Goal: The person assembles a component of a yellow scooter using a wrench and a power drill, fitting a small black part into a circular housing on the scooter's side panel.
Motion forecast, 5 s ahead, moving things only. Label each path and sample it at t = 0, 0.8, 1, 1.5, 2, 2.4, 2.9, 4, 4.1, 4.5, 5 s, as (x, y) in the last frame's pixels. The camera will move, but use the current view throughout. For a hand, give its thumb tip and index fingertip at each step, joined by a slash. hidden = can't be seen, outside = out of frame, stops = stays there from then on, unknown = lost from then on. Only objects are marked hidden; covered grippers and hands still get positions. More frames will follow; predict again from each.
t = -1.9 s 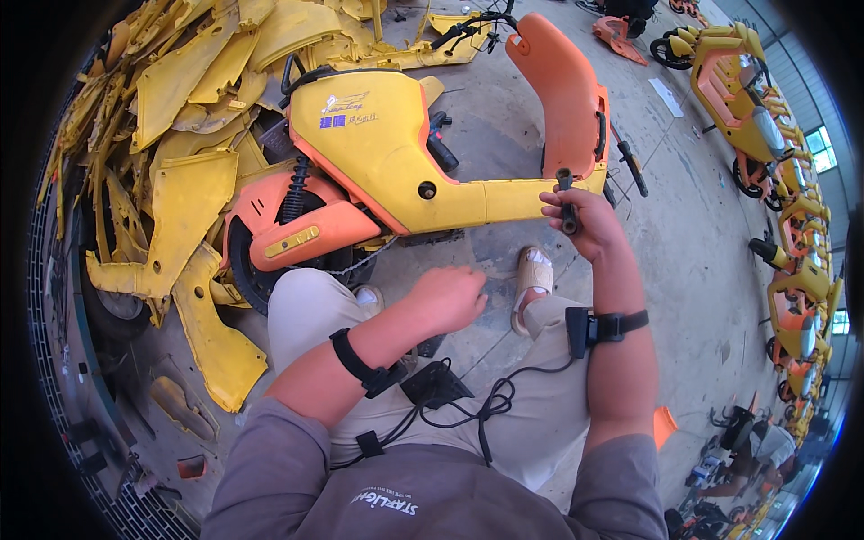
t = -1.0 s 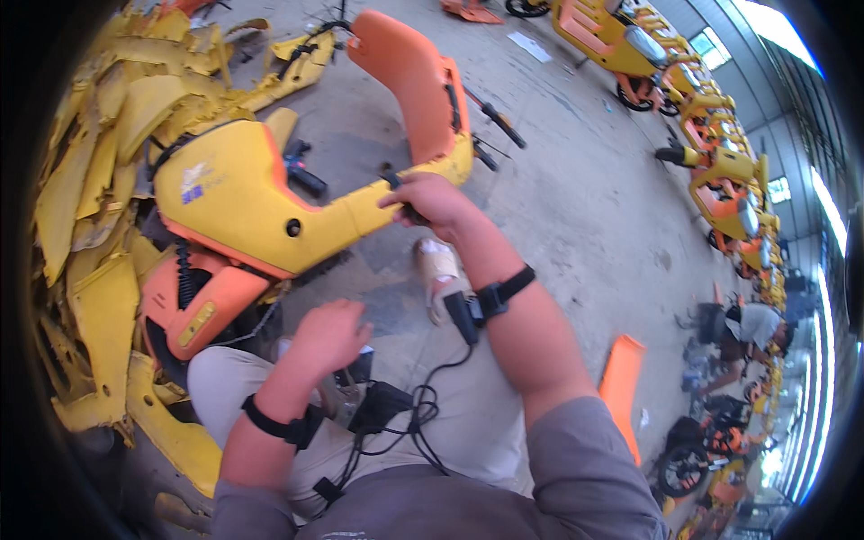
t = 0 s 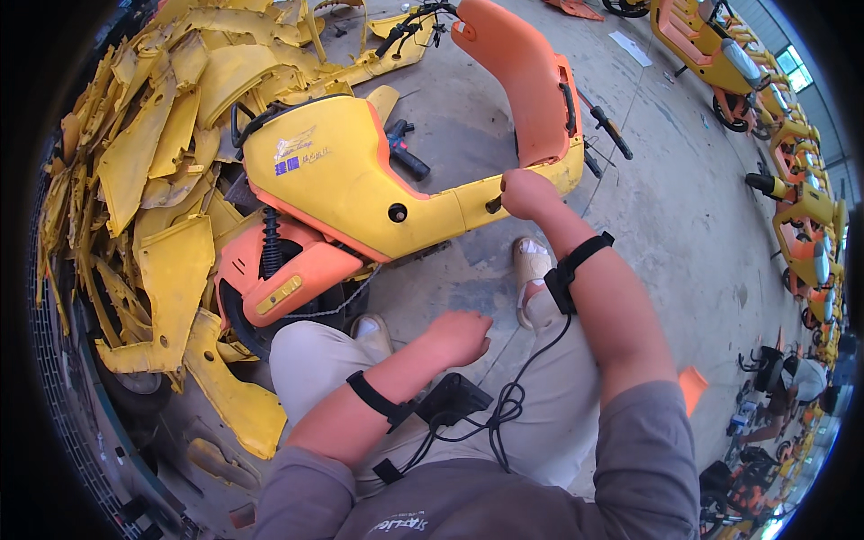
black metal crank arm (wrench-like): (498, 204) (485, 184) (487, 184) (483, 185) (445, 198) (413, 211) (421, 203) (425, 213) (425, 217) (422, 214) (422, 209)
right hand: (509, 197)/(510, 191) (497, 180)/(495, 177) (499, 184)/(496, 182) (497, 189)/(493, 189) (458, 202)/(452, 197) (420, 208)/(421, 207) (428, 189)/(431, 188) (438, 202)/(440, 209) (436, 209)/(441, 214) (432, 209)/(446, 212) (435, 193)/(442, 189)

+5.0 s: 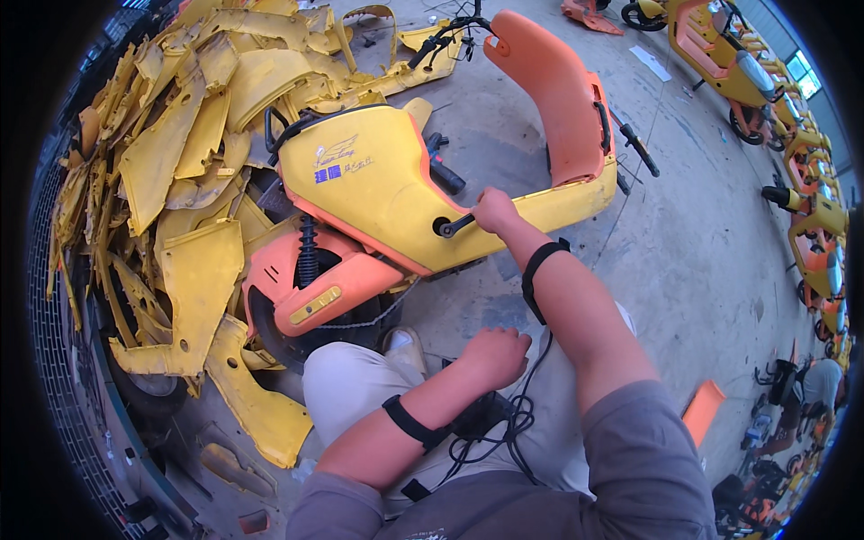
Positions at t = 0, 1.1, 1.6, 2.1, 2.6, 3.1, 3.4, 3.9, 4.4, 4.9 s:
black metal crank arm (wrench-like): (462, 223) (458, 224) (463, 224) (457, 225) (456, 227) (448, 228) (441, 228) (438, 226) (480, 184) (569, 240)
left hand: (522, 362)/(520, 347) (522, 360)/(519, 348) (523, 355)/(523, 347) (523, 354)/(521, 345) (520, 353)/(517, 343) (509, 350)/(508, 335) (514, 356)/(513, 341) (507, 353)/(505, 341) (519, 344)/(519, 325) (505, 309)/(516, 293)
right hand: (475, 208)/(481, 203) (474, 213)/(472, 209) (479, 217)/(476, 211) (471, 221)/(466, 219) (468, 221)/(464, 220) (454, 228)/(457, 227) (455, 237)/(456, 230) (451, 233)/(447, 229) (487, 215)/(484, 200) (562, 249)/(554, 245)

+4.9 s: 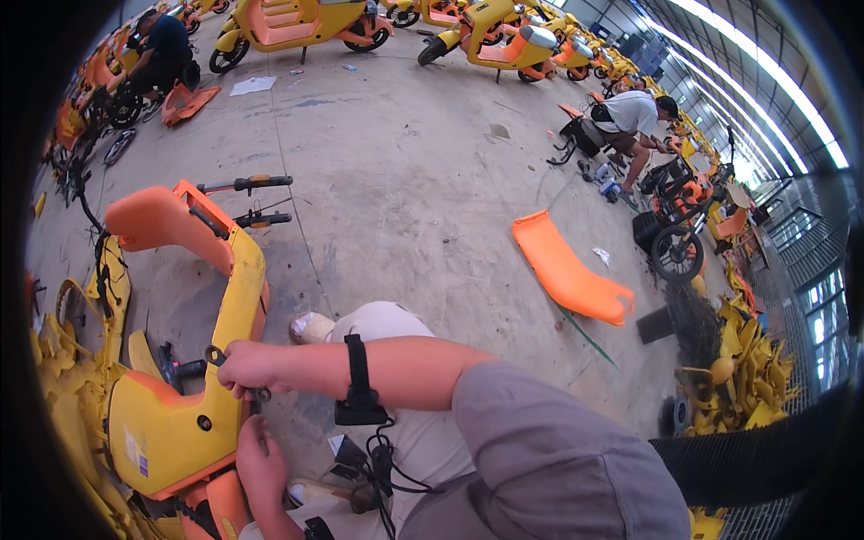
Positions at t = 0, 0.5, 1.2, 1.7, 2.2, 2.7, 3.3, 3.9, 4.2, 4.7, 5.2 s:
black metal crank arm (wrench-like): (227, 364) (222, 373) (217, 391) (215, 396) (217, 397) (216, 397) (216, 398) (216, 397) (213, 396) (211, 391) (212, 405)
left hand: (265, 438)/(260, 420) (257, 411)/(253, 397) (256, 426)/(256, 415) (255, 431)/(252, 417) (256, 426)/(255, 417) (256, 425)/(256, 416) (257, 427)/(256, 418) (256, 428)/(255, 417) (252, 429)/(248, 416) (244, 425)/(237, 409) (249, 428)/(245, 417)
right hand: (225, 380)/(228, 376) (228, 393)/(229, 380) (223, 410)/(226, 399) (219, 417)/(224, 410) (221, 418)/(225, 409) (222, 420)/(224, 410) (223, 419)/(223, 409) (223, 418)/(224, 407) stops

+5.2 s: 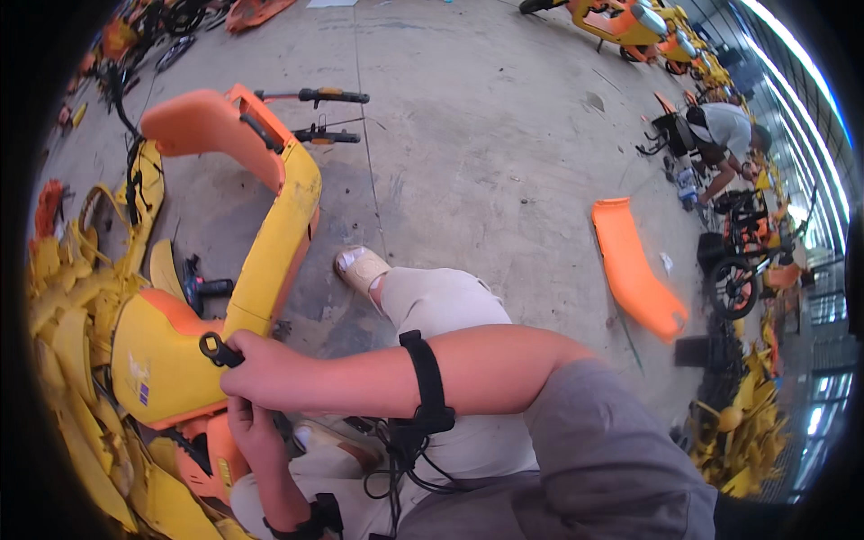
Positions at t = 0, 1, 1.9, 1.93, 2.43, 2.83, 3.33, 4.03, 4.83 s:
black metal crank arm (wrench-like): (228, 356) (227, 341) (240, 339) (241, 339) (246, 359) (260, 365) (286, 353) (237, 297) (279, 225)
left hand: (268, 385)/(265, 370) (263, 375)/(259, 361) (270, 375)/(268, 367) (269, 375)/(267, 368) (278, 377)/(271, 375) (301, 380)/(291, 368) (318, 379)/(306, 373) (282, 365)/(284, 358) (280, 364)/(275, 360)
right hand: (239, 375)/(237, 358) (229, 367)/(233, 364) (240, 366)/(243, 353) (240, 366)/(243, 353) (253, 389)/(251, 368) (275, 395)/(270, 372) (272, 390)/(276, 365) (208, 282)/(217, 288) (267, 186)/(269, 194)

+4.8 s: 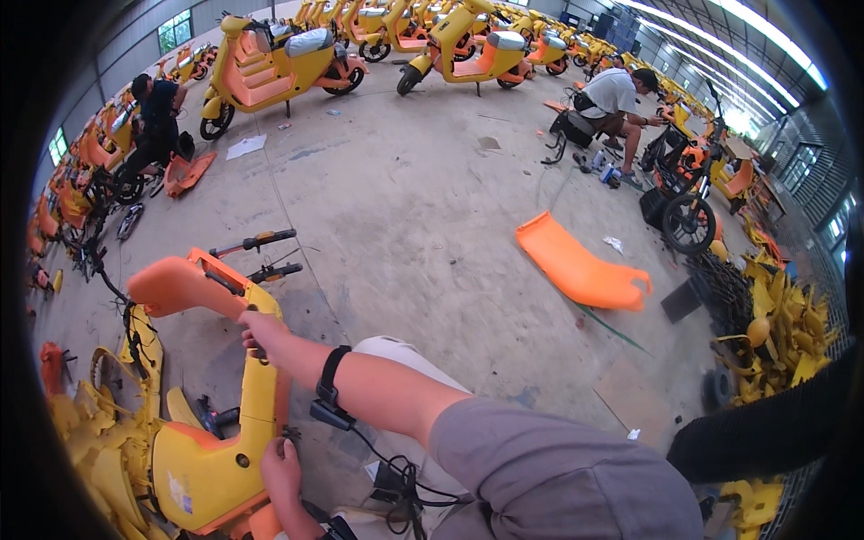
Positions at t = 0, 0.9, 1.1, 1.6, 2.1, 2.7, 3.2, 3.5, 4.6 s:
black metal crank arm (wrench-like): (257, 343) (282, 450) (269, 448) (263, 447) (278, 408) (296, 415) (240, 314) (261, 353) (242, 384)
left hand: (287, 442)/(286, 443) (308, 441)/(304, 431) (313, 437)/(309, 430) (307, 428)/(303, 422) (304, 432)/(301, 427) (310, 433)/(306, 425) (289, 441)/(287, 431) (283, 441)/(279, 433) (248, 431)/(246, 425)
right hand: (239, 318)/(243, 324) (285, 458)/(291, 454) (271, 458)/(275, 450) (263, 456)/(264, 445) (276, 415)/(276, 412) (287, 413)/(289, 417) (235, 328)/(235, 323) (243, 349)/(247, 353) (241, 387)/(240, 394)

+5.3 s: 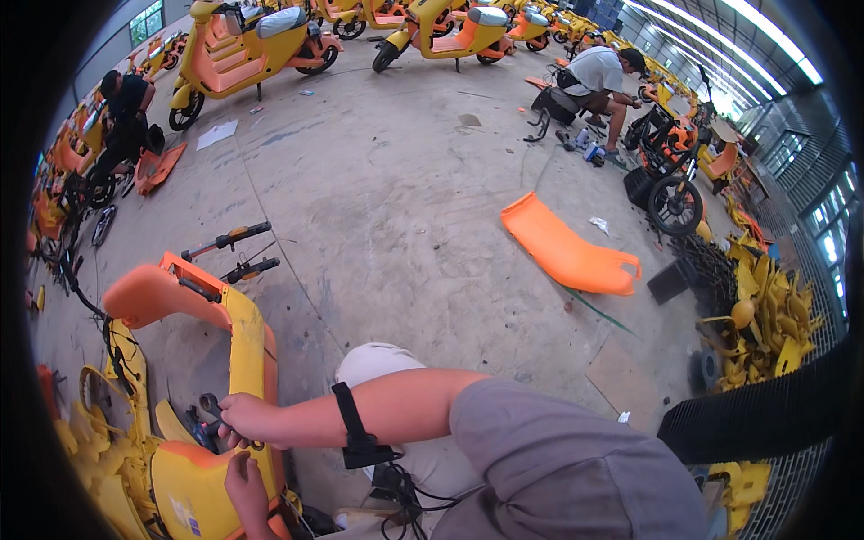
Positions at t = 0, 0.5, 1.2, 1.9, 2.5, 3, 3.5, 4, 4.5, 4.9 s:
black metal crank arm (wrench-like): (221, 414) (228, 393) (237, 427) (254, 456) (270, 427) (270, 421) (264, 424) hidden hidden hidden
left hand: (247, 464)/(245, 456) (261, 461)/(256, 452) (343, 467)/(333, 453) (327, 472)/(318, 461) (311, 471)/(301, 458) unknown
right hand: (218, 409)/(221, 423) (230, 392)/(228, 393) (243, 440)/(249, 436) (262, 451)/(261, 448) (281, 422)/(283, 420) (282, 415)/(284, 414) (275, 419)/(276, 418) (257, 419)/(259, 417) (249, 422)/(252, 421) (256, 419)/(258, 419)

